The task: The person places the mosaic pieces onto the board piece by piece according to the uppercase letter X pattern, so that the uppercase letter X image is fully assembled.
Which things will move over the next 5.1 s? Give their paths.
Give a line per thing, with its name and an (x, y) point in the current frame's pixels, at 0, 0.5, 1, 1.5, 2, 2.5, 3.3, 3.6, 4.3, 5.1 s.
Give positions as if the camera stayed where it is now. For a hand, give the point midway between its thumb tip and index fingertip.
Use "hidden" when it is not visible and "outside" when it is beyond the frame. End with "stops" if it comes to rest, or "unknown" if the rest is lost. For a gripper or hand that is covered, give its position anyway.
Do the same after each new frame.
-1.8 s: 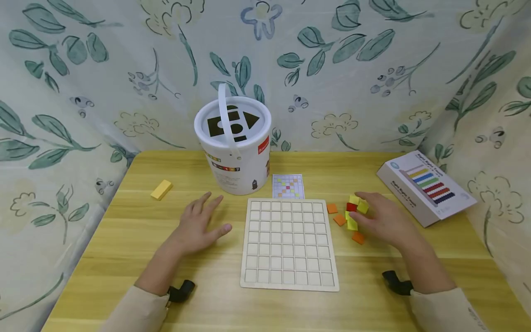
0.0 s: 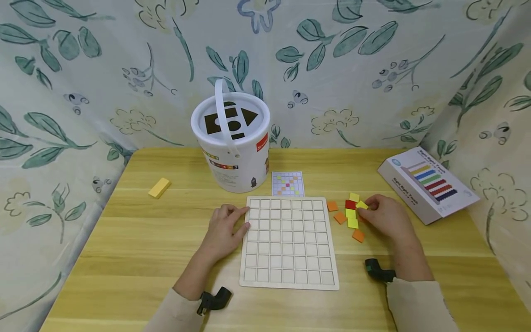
yellow square tile: (362, 205) (360, 202) (333, 197) (297, 201) (271, 208) (265, 213) stops
right hand: (368, 208) (365, 207) (338, 201) (302, 206) (276, 212) (269, 215) (270, 216) (276, 211) (332, 196) (338, 206)

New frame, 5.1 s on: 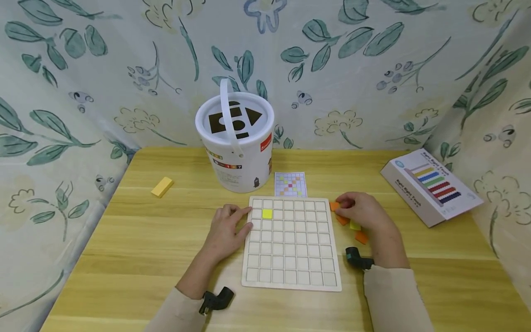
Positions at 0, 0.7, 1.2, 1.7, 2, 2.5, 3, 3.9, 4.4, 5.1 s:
orange square tile: (335, 206) (334, 202) (311, 212) stops
pale yellow square tile: (357, 198) (357, 198) (357, 198) (357, 198) (357, 198) (357, 198) (357, 198) (357, 197) (346, 193) (304, 203)
right hand: (341, 207) (340, 204) (318, 214) (317, 216) (318, 217) (319, 215) (356, 202) (366, 199) (354, 195) (312, 208)

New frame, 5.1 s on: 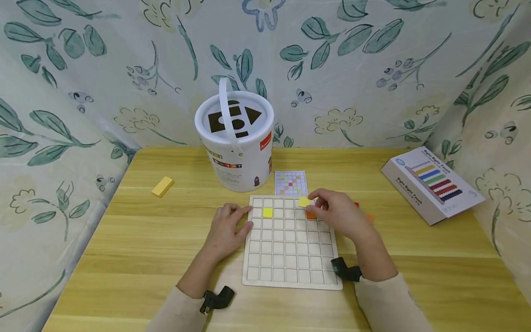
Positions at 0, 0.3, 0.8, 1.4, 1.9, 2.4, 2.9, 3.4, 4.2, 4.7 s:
pale yellow square tile: (304, 202) (287, 213) (278, 224) stops
orange square tile: (344, 217) (344, 217) (344, 217) (344, 217) (344, 217) (344, 217) (344, 218) (344, 217) (323, 216) (305, 226)
right hand: (312, 207) (294, 219) (284, 228) (284, 227) (301, 215) (338, 203) (347, 218) (349, 219) (330, 220) (311, 228)

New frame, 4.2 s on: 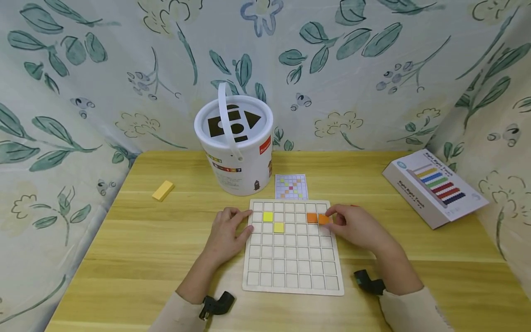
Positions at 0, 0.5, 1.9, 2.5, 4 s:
orange square tile: (324, 219) (305, 230) (306, 230) (303, 231) (301, 227)
right hand: (330, 223) (312, 232) (315, 231) (312, 234) (328, 227)

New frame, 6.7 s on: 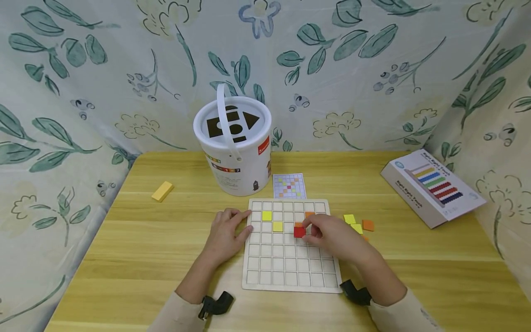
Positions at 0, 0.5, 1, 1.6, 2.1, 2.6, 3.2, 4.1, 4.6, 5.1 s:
red square tile: (300, 232) (291, 239) stops
orange square tile: (368, 225) (368, 225) (368, 225) (368, 225) (368, 225) (368, 225) (365, 213) (287, 241) (279, 251) (277, 250)
right hand: (307, 237) (298, 244) (296, 243) (322, 223) (359, 215) (375, 228) (371, 217) (296, 246) (287, 256) (285, 253)

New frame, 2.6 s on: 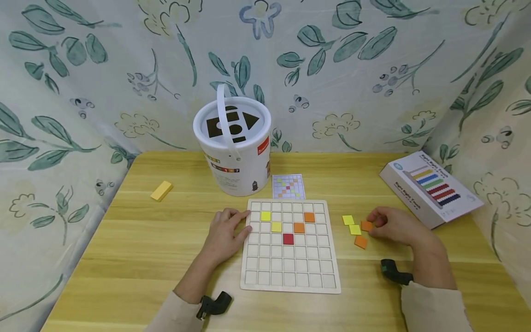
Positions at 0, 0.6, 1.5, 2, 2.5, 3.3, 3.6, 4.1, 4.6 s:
orange square tile: (367, 226) (363, 214) (286, 241) (278, 251) stops
right hand: (374, 229) (370, 218) (295, 247) (285, 256) (284, 253) (330, 218) (356, 216) (355, 220) (350, 221)

